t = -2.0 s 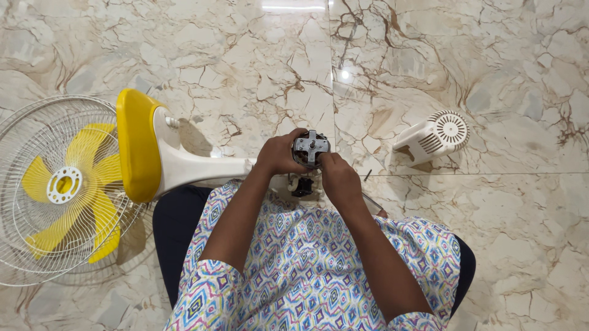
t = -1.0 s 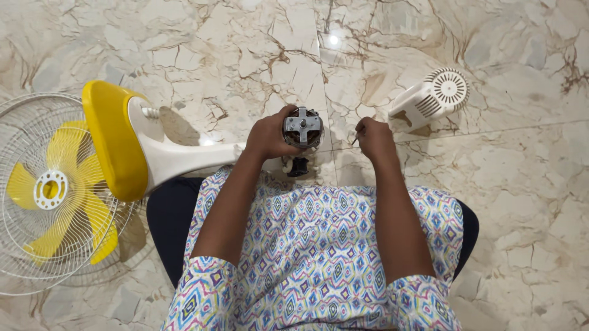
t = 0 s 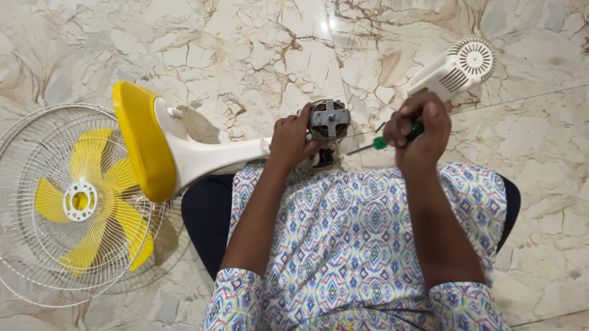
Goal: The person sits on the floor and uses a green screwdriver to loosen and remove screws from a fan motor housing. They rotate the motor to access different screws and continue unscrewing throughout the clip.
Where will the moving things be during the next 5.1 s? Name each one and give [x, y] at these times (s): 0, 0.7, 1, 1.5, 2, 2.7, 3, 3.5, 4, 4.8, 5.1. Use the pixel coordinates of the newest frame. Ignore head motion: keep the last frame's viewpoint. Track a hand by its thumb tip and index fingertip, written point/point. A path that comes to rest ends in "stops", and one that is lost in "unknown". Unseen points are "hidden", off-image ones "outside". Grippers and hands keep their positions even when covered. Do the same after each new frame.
green-handled screwdriver: [385, 141] [338, 147] [339, 146] [330, 150] [318, 141] [321, 126] [327, 145] [327, 131] hidden hidden [335, 190]
metal fan motor: [329, 120] [327, 126] [327, 127] [328, 126] [322, 126] [319, 129] [323, 128] [320, 130] [321, 128] [339, 133] [341, 155]
left hand: [326, 145]/[307, 102] [324, 154]/[307, 109] [325, 154]/[307, 109] [322, 152]/[307, 108] [324, 154]/[307, 109] [324, 154]/[307, 110] [319, 152]/[305, 110] [320, 154]/[308, 107] [320, 150]/[321, 127] [341, 198]/[347, 177] [323, 176]/[327, 163]
right hand: [438, 105]/[410, 112] [354, 140]/[334, 141] [358, 138]/[337, 139] [341, 142]/[324, 146] [330, 121]/[323, 120] [346, 107]/[328, 113] [347, 136]/[329, 138] [355, 99]/[326, 127] [329, 122]/[318, 142] [342, 237]/[357, 224] [328, 201]/[334, 181]

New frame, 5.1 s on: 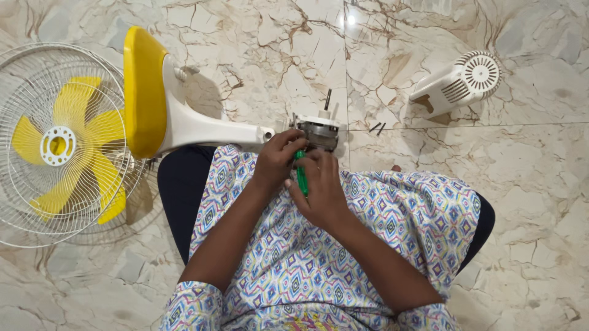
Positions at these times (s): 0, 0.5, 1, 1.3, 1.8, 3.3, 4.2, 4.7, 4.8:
green-handled screwdriver: [301, 171] [329, 128] [349, 124] [348, 123] [358, 119] [353, 90] [339, 138] [321, 123] [320, 123]
metal fan motor: [318, 134] [315, 140] [318, 139] [319, 138] [325, 133] [318, 118] [319, 109] stops
left hand: [297, 153]/[303, 140] [317, 162]/[301, 137] [315, 166]/[304, 137] [313, 160]/[306, 138] [315, 155]/[307, 129] [305, 141]/[310, 99] [311, 137]/[308, 84] [314, 136]/[308, 79] [315, 134]/[308, 78]
right hand: [290, 181]/[301, 162] [335, 154]/[328, 141] [318, 162]/[336, 139] [318, 160]/[335, 140] [320, 151]/[343, 132] [326, 119]/[341, 110] [346, 146]/[373, 127] [328, 130]/[342, 111] [327, 131]/[340, 113]

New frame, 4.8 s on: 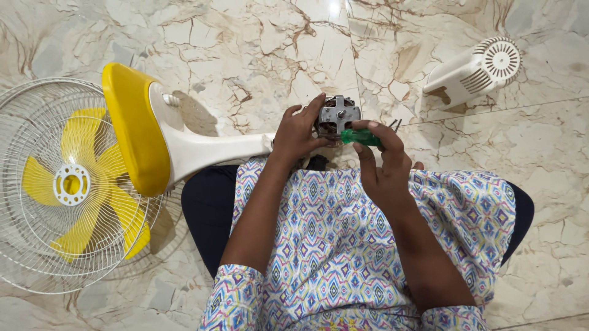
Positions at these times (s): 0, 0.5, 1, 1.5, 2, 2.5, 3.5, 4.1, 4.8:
green-handled screwdriver: [351, 136] [350, 135] [348, 135] [345, 132] [344, 132] [344, 130] [343, 128] [342, 127] [349, 125]
right hand: [357, 143]/[373, 124] [357, 143]/[370, 123] [353, 140]/[367, 123] [349, 137]/[358, 118] [348, 138]/[358, 117] [349, 137]/[360, 117] [350, 133]/[355, 117] [333, 138]/[356, 129] [360, 135]/[369, 118]

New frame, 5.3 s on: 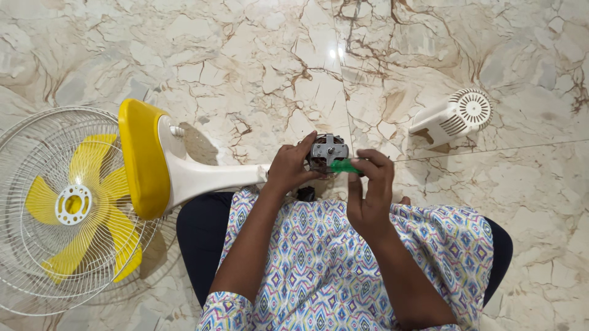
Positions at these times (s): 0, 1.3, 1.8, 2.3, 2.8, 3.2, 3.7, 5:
right hand: [351, 172]/[354, 162] [337, 178]/[342, 170] [280, 310]/[263, 315] [253, 329]/[236, 326] outside/[233, 328] outside/[242, 325] [288, 243]/[282, 227] [334, 182]/[340, 162]

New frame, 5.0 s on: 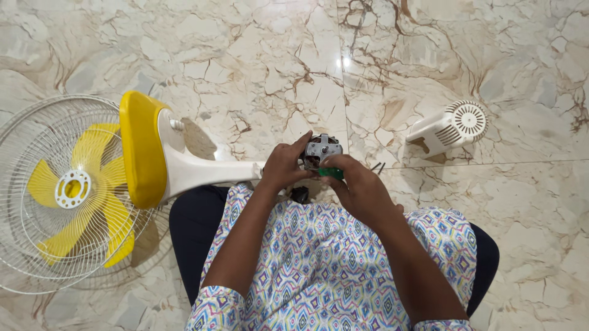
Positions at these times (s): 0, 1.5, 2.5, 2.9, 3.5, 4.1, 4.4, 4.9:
green-handled screwdriver: [328, 172] [328, 160] [328, 165] [326, 167] [321, 165] [319, 167] [319, 166] [310, 170]
right hand: [324, 180]/[330, 161] [339, 170]/[332, 156] [336, 176]/[334, 170] [336, 179]/[331, 173] [335, 172]/[325, 159] [328, 169]/[330, 161] [325, 172]/[330, 163] [315, 168]/[309, 161]

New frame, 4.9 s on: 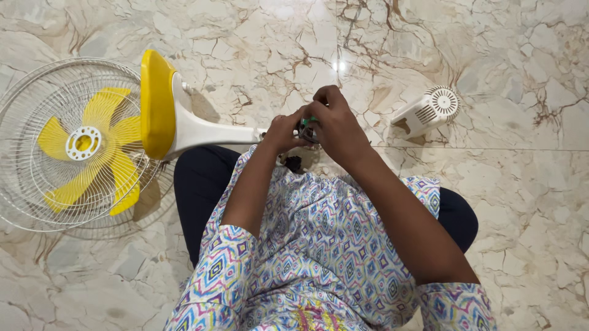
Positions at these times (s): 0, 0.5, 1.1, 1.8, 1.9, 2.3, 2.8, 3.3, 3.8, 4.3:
green-handled screwdriver: [307, 122] [307, 122] [318, 109] [312, 105] [311, 105] [318, 100] [320, 105] [332, 109] [337, 123] [337, 124]
metal fan motor: [310, 130] [307, 128] [314, 124] [315, 126] [314, 125] [315, 125] [315, 127] [315, 123] [320, 121] [319, 119]
left hand: [310, 148]/[308, 107] [309, 145]/[307, 108] [312, 144]/[309, 105] [314, 145]/[306, 103] [315, 145]/[306, 101] [316, 145]/[306, 103] [315, 146]/[307, 105] [315, 144]/[307, 104] [316, 143]/[306, 107] [304, 141]/[302, 128]
right hand: [312, 122]/[308, 112] [309, 121]/[305, 111] [305, 107]/[314, 98] [320, 103]/[316, 89] [321, 104]/[312, 91] [326, 98]/[323, 83] [328, 104]/[320, 88] [340, 108]/[339, 96] [317, 133]/[325, 100] [317, 132]/[324, 101]

